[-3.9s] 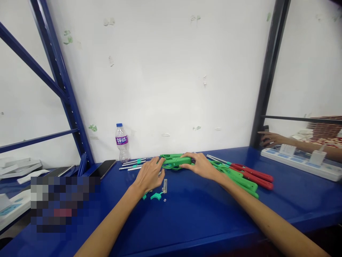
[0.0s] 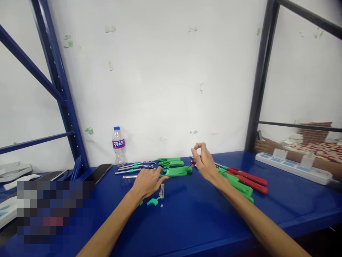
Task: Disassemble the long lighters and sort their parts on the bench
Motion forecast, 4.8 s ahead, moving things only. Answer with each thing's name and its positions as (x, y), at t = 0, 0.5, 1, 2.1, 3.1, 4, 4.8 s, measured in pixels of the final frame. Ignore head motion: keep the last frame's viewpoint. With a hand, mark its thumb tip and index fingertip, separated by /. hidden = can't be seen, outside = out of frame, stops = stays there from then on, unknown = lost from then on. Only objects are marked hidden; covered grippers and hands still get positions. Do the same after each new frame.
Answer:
small screwdriver with red and purple handle: (193, 162) (191, 159) (189, 155) (189, 156) (189, 156) stops
right hand: (193, 149)/(195, 151) (187, 151)/(191, 157) (191, 149)/(187, 154) (190, 151)/(188, 150) (192, 150)/(190, 149) stops

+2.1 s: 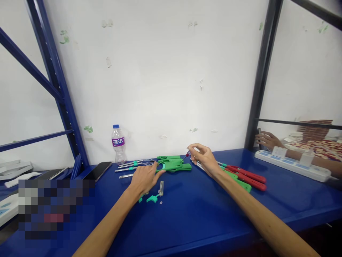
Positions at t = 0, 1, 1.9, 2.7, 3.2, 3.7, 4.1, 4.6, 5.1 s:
right hand: (189, 149)/(187, 148) (191, 148)/(189, 147) (193, 146)/(191, 146) (193, 146)/(188, 145) (192, 146)/(188, 145) (192, 148)/(188, 148) (192, 146)/(188, 146) stops

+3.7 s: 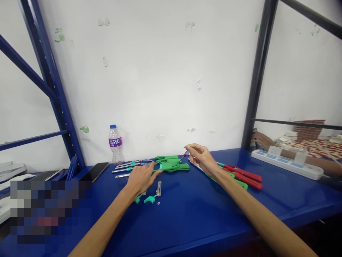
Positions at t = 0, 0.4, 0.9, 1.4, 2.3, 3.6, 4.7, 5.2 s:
right hand: (189, 147)/(185, 148) (190, 146)/(186, 146) (192, 144)/(188, 145) (191, 146)/(187, 146) (195, 143)/(190, 149) (195, 143)/(190, 144) (189, 148)/(184, 146) (190, 146)/(185, 148)

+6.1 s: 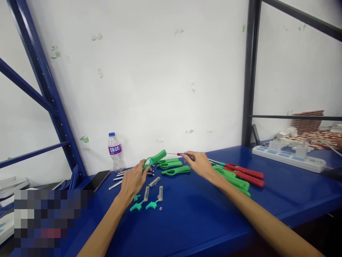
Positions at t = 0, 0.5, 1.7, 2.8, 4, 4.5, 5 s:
right hand: (182, 156)/(181, 158) (179, 158)/(175, 156) (185, 150)/(185, 148) (184, 151)/(185, 152) (183, 152)/(182, 149) (184, 150)/(179, 153) (186, 150)/(179, 154)

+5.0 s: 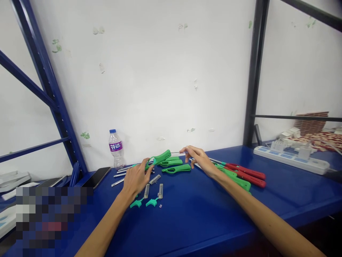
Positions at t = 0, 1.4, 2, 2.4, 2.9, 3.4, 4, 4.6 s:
green long lighter: (154, 161) (158, 163) (159, 162) (161, 162) (163, 161) (164, 164) stops
small screwdriver with red and purple handle: (182, 152) (185, 151) (189, 150) (188, 159) stops
left hand: (151, 166)/(148, 159) (156, 169)/(153, 161) (156, 167)/(153, 159) (158, 167)/(155, 159) (159, 167)/(156, 159) (160, 169)/(157, 160) (162, 170)/(160, 162) (159, 168)/(158, 161)
right hand: (187, 148)/(180, 153) (190, 144)/(183, 150) (187, 147)/(190, 158) (182, 158)/(181, 155) (184, 158)/(181, 153) (184, 157)/(182, 156) (187, 157)/(184, 158) (187, 158)/(183, 159)

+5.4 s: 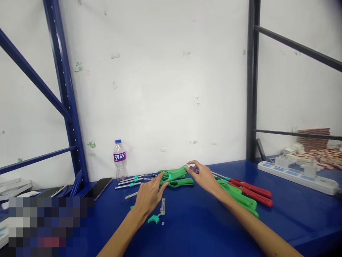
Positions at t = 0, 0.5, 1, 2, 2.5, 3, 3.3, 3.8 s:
green long lighter: (169, 176) (170, 178) (167, 176) (170, 178) (160, 172) (163, 174) (171, 177) (173, 176)
small screwdriver with red and purple handle: (194, 169) (194, 168) (192, 168) (190, 175) (188, 181) (186, 187) hidden hidden
left hand: (166, 183)/(164, 172) (168, 185)/(164, 185) (163, 184)/(160, 184) (165, 185)/(162, 186) (158, 178)/(155, 179) (161, 181)/(157, 180) (165, 183)/(163, 180) (162, 183)/(168, 178)
right hand: (185, 167)/(186, 168) (186, 166)/(189, 175) (186, 168)/(187, 175) (191, 176)/(189, 179) (186, 184)/(184, 189) (177, 187)/(181, 195) (181, 170)/(180, 175) (182, 168)/(184, 174)

